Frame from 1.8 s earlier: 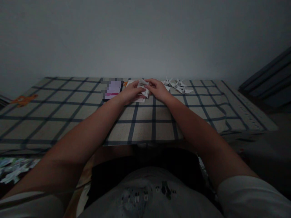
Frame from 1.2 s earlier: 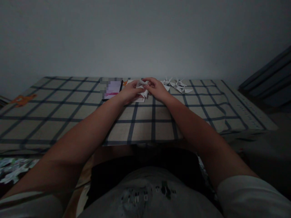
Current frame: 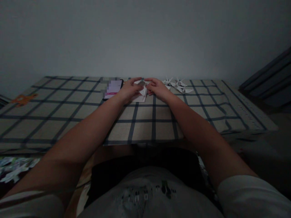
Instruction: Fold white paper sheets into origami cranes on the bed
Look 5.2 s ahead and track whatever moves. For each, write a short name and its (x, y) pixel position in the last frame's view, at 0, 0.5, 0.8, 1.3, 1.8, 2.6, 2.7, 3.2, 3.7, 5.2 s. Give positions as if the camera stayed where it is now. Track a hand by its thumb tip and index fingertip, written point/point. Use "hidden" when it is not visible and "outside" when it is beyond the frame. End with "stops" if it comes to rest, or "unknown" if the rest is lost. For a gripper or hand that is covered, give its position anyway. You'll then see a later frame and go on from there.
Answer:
left hand: (144, 89)/(143, 79) (145, 90)/(143, 79) (145, 91)/(144, 80) (145, 90)/(143, 79) (145, 87)/(140, 76) (145, 86)/(140, 75) (145, 87)/(140, 75) (144, 84)/(138, 74) (143, 84)/(137, 74) (146, 85)/(144, 85)
right hand: (145, 86)/(143, 81) (145, 88)/(143, 82) (145, 89)/(142, 83) (145, 87)/(143, 81) (145, 87)/(146, 91) (144, 87)/(148, 92) (144, 88)/(148, 92) (142, 88)/(147, 93) (141, 91)/(145, 94) (144, 87)/(146, 91)

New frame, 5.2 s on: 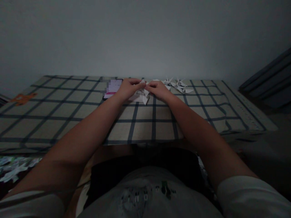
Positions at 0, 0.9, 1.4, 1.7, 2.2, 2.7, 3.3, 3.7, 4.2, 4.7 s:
white folded origami paper: (143, 92) (143, 92) (143, 92) (142, 92) (143, 90) (143, 89) (146, 85) stops
left hand: (146, 85)/(144, 85) (146, 84)/(142, 85) (144, 82)/(141, 83) (143, 80)/(141, 83) (145, 82)/(142, 85) (144, 83)/(140, 86) (142, 73)/(147, 83) (146, 81)/(146, 84) stops
right hand: (144, 87)/(146, 91) (143, 86)/(146, 91) (143, 88)/(145, 91) (143, 87)/(145, 91) (143, 86)/(145, 90) (143, 87)/(144, 90) (147, 78)/(148, 82) (146, 80)/(148, 86) stops

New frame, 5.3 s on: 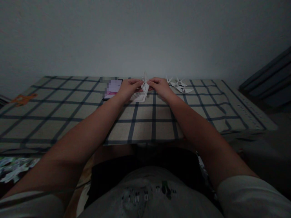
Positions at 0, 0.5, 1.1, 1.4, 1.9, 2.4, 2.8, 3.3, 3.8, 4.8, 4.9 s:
left hand: (146, 81)/(145, 84) (146, 83)/(143, 84) (146, 85)/(143, 86) (147, 88)/(145, 90) (148, 89)/(145, 90) (147, 86)/(147, 87) (147, 82)/(145, 84) (146, 81)/(146, 84) (148, 85)/(148, 86) (145, 84)/(144, 84) (145, 84)/(143, 84)
right hand: (145, 81)/(147, 84) (144, 82)/(148, 85) (145, 81)/(146, 83) (146, 80)/(148, 83) (146, 78)/(148, 82) (146, 79)/(149, 84) (145, 81)/(147, 82) (144, 85)/(145, 84) (146, 87)/(147, 86) (145, 83)/(147, 84) (146, 82)/(147, 84)

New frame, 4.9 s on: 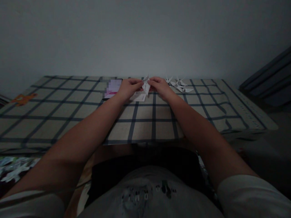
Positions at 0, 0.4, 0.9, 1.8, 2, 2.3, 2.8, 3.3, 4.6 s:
left hand: (145, 83)/(143, 83) (147, 83)/(144, 85) (147, 84)/(146, 85) (145, 87)/(145, 77) (146, 88)/(145, 78) (147, 88)/(145, 76) (147, 89)/(145, 75) (146, 86)/(146, 76) (144, 84)/(142, 76)

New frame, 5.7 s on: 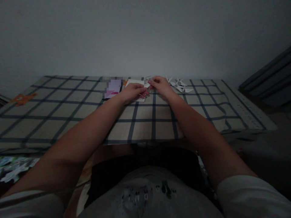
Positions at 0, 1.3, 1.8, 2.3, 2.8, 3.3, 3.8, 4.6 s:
left hand: (150, 88)/(147, 92) (145, 82)/(142, 86) (144, 83)/(143, 86) (145, 86)/(143, 85) (146, 88)/(145, 87) (146, 86)/(146, 84) (143, 83)/(143, 79) (142, 82)/(145, 81)
right hand: (146, 81)/(151, 85) (144, 84)/(148, 89) (144, 84)/(148, 88) (145, 85)/(148, 88) (146, 85)/(148, 89) (145, 88)/(148, 91) (146, 84)/(146, 80) (146, 83)/(144, 82)

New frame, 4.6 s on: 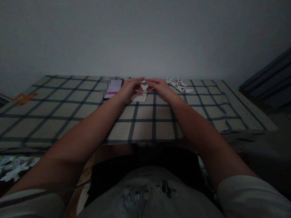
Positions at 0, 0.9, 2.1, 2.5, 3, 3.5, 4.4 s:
left hand: (143, 82)/(145, 81) (144, 85)/(142, 76) (141, 84)/(139, 75) (142, 86)/(138, 76) (143, 87)/(139, 77) stops
right hand: (147, 83)/(144, 82) (146, 84)/(146, 77) (145, 86)/(143, 78) (146, 89)/(143, 85) (145, 89)/(142, 87) (145, 87)/(145, 89) (146, 85)/(147, 87)

